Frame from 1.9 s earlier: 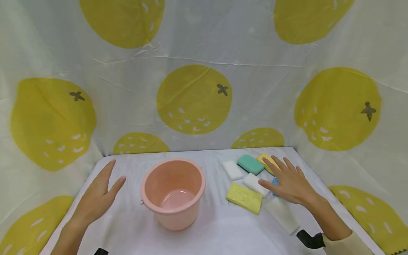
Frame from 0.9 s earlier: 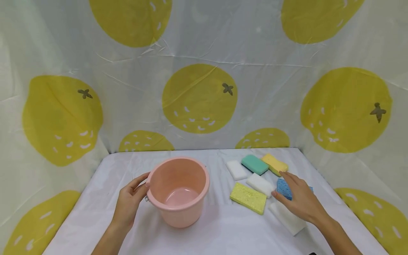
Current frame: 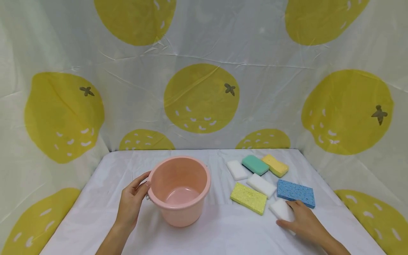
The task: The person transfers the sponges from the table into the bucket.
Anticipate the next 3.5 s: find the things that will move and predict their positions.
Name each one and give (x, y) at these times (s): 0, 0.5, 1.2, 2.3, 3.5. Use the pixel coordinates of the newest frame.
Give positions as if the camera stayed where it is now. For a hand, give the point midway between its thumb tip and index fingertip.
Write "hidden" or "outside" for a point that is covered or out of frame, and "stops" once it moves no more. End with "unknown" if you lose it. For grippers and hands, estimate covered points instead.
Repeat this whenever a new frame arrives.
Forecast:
white rectangular sponge: (286, 215) (287, 212) (284, 204) (254, 168) (204, 155)
right hand: (286, 213) (287, 209) (285, 201) (256, 169) (203, 157)

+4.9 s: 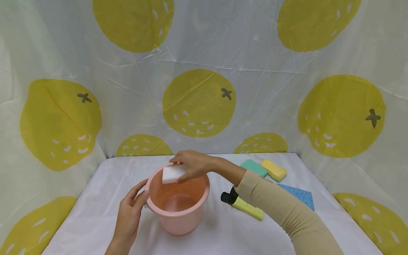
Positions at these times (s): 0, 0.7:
white rectangular sponge: (177, 173) (181, 205)

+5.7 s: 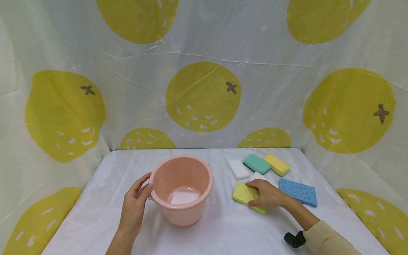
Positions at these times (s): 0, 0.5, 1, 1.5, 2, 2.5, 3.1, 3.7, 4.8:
large lemon-yellow porous sponge: (250, 197) (251, 195) (251, 189) (248, 179) (238, 163) (218, 158) (199, 160) (184, 168) (182, 196)
right hand: (251, 195) (251, 192) (251, 186) (249, 176) (237, 161) (218, 156) (198, 159) (183, 167) (180, 168)

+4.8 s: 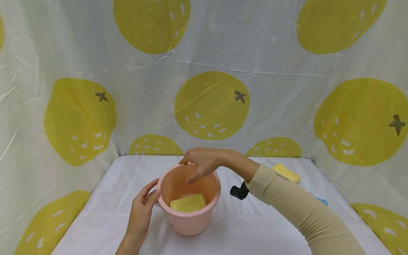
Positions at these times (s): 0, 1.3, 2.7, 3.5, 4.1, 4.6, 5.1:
blue porous sponge: (322, 202) (322, 202) (322, 202) (322, 202) (322, 202) (322, 202) (304, 204)
right hand: (187, 175) (215, 173) (250, 169) (278, 176) (298, 186) (310, 195) (306, 202)

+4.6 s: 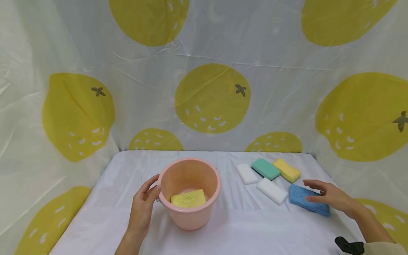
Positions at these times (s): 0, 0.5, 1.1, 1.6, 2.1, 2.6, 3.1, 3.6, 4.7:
blue porous sponge: (309, 200) (309, 201) (308, 201) (309, 198) (311, 192) (307, 185) (295, 177) (281, 171) (252, 165)
right hand: (310, 191) (306, 197) (304, 198) (304, 193) (306, 187) (301, 180) (288, 171) (274, 167) (245, 162)

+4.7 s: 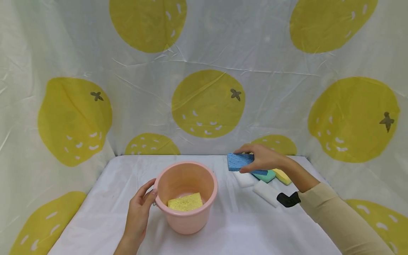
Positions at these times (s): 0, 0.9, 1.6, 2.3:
blue porous sponge: (247, 164) (219, 162) (199, 168) (188, 174)
right hand: (241, 163) (213, 163) (193, 167) (181, 176)

